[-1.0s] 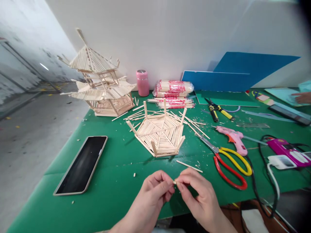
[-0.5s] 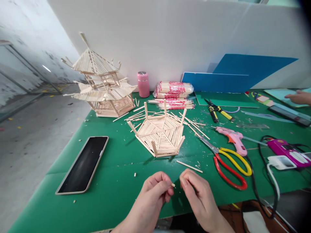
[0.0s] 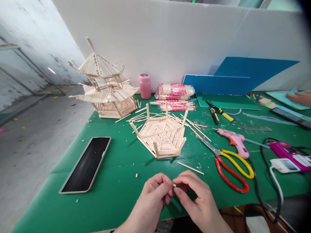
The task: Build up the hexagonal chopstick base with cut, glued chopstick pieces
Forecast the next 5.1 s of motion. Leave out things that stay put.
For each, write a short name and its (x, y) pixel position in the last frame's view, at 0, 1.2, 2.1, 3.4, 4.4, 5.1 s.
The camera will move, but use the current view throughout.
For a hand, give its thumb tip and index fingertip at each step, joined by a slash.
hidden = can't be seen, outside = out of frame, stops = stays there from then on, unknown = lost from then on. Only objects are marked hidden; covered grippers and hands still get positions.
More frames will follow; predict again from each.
tiny cut chopstick piece: (174, 185) (160, 172) (156, 158) (160, 159) hidden (171, 177)
left hand: (174, 181)/(170, 189) (165, 175)/(162, 183) (158, 160)/(157, 161) (160, 160)/(160, 162) (158, 162)/(159, 163) (171, 179)/(170, 181)
right hand: (178, 189)/(175, 188) (187, 167)/(188, 156) (176, 153)/(174, 138) (182, 155)/(179, 146) (176, 152)/(176, 134) (190, 161)/(188, 151)

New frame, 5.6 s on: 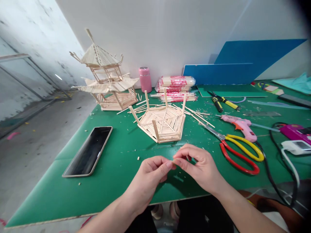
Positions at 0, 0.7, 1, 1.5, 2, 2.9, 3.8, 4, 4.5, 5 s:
tiny cut chopstick piece: (172, 162) (165, 155) (165, 151) (162, 146) (160, 145) (160, 141) (160, 140) (159, 139) (160, 145) (162, 147)
left hand: (174, 163)/(173, 174) (165, 159)/(167, 163) (164, 153)/(166, 156) (160, 150)/(163, 152) (156, 147)/(159, 151) (159, 142)/(161, 140) (157, 142)/(159, 146) (156, 142)/(158, 148) (157, 148)/(159, 154) (158, 149)/(162, 154)
right hand: (176, 160)/(177, 162) (168, 156)/(164, 156) (168, 151)/(166, 151) (165, 148)/(164, 149) (165, 144)/(162, 143) (164, 144)/(161, 141) (166, 144)/(160, 139) (165, 144)/(159, 138) (165, 145)/(161, 140) (166, 149)/(164, 147)

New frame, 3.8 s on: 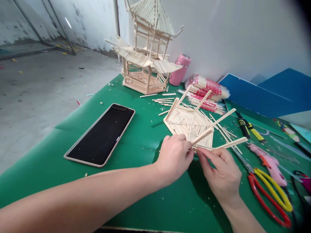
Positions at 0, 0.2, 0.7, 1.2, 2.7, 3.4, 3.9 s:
tiny cut chopstick piece: (194, 148) (193, 147) (199, 156) (204, 161) (197, 147) (187, 146) (187, 145)
left hand: (190, 150)/(190, 155) (190, 149)/(188, 156) (194, 159)/(197, 169) (202, 163)/(200, 169) (200, 151)/(193, 148) (190, 148)/(184, 147) (189, 147)/(184, 148)
right hand: (201, 156)/(199, 148) (200, 155)/(198, 147) (204, 158)/(204, 152) (208, 166)/(208, 163) (213, 155)/(212, 155) (206, 155)/(203, 156) (206, 155)/(203, 156)

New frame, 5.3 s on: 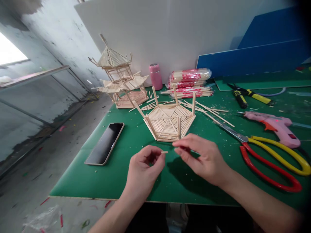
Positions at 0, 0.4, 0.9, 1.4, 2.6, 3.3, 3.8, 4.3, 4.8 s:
tiny cut chopstick piece: (165, 152) (158, 137) (159, 136) (160, 136) (163, 147) (170, 173) (166, 157) (160, 144) (159, 141)
long cut chopstick stick: (201, 151) (201, 151) (201, 151) (201, 151) (201, 151) (201, 151) (195, 151) (200, 147) (198, 126)
left hand: (164, 154)/(163, 158) (158, 140)/(157, 144) (159, 138)/(158, 142) (159, 137)/(158, 141) (164, 149)/(163, 155) (172, 176)/(170, 180) (172, 157)/(168, 163) (161, 146)/(161, 149) (159, 143)/(160, 145)
right hand: (179, 152)/(173, 148) (188, 138)/(185, 129) (185, 142)/(181, 132) (185, 142)/(180, 133) (188, 144)/(184, 140) (182, 178)/(176, 173) (205, 158)/(205, 162) (204, 157)/(200, 153) (191, 131)/(195, 128)

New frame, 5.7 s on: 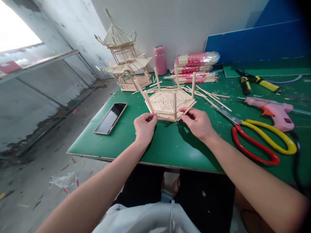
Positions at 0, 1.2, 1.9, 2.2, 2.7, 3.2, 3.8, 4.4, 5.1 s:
left hand: (157, 116)/(157, 117) (156, 115)/(156, 115) (156, 114)/(156, 115) (156, 115)/(156, 116) (156, 114)/(156, 115) (156, 114)/(156, 115) (156, 114)/(155, 115) (155, 113)/(152, 111) (155, 113)/(153, 114)

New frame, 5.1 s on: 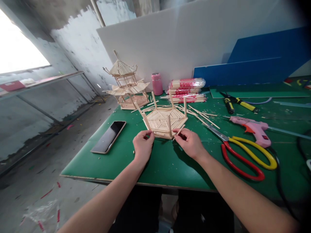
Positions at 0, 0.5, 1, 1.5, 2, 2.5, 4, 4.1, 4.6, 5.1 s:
tiny cut chopstick piece: (152, 132) (152, 132) (150, 138) (155, 150) (154, 147) (154, 139) (152, 132) (152, 132) (154, 134) (155, 139)
long cut chopstick stick: (179, 133) (179, 133) (171, 145) (165, 141) (165, 141) (164, 141) (159, 140) stops
left hand: (152, 132)/(151, 132) (153, 133)/(153, 134) (151, 139)/(151, 141) (155, 149)/(155, 154) (154, 146)/(154, 153) (155, 137)/(155, 142) (155, 132)/(155, 135) (155, 132)/(155, 135) (156, 134)/(156, 137) (156, 138)/(156, 146)
right hand: (176, 136)/(172, 134) (176, 136)/(173, 135) (177, 149)/(170, 145) (158, 154)/(157, 152) (164, 153)/(161, 151) (167, 144)/(164, 141) (160, 142)/(156, 136) (158, 142)/(157, 137) (159, 138)/(158, 144) (158, 140)/(160, 146)

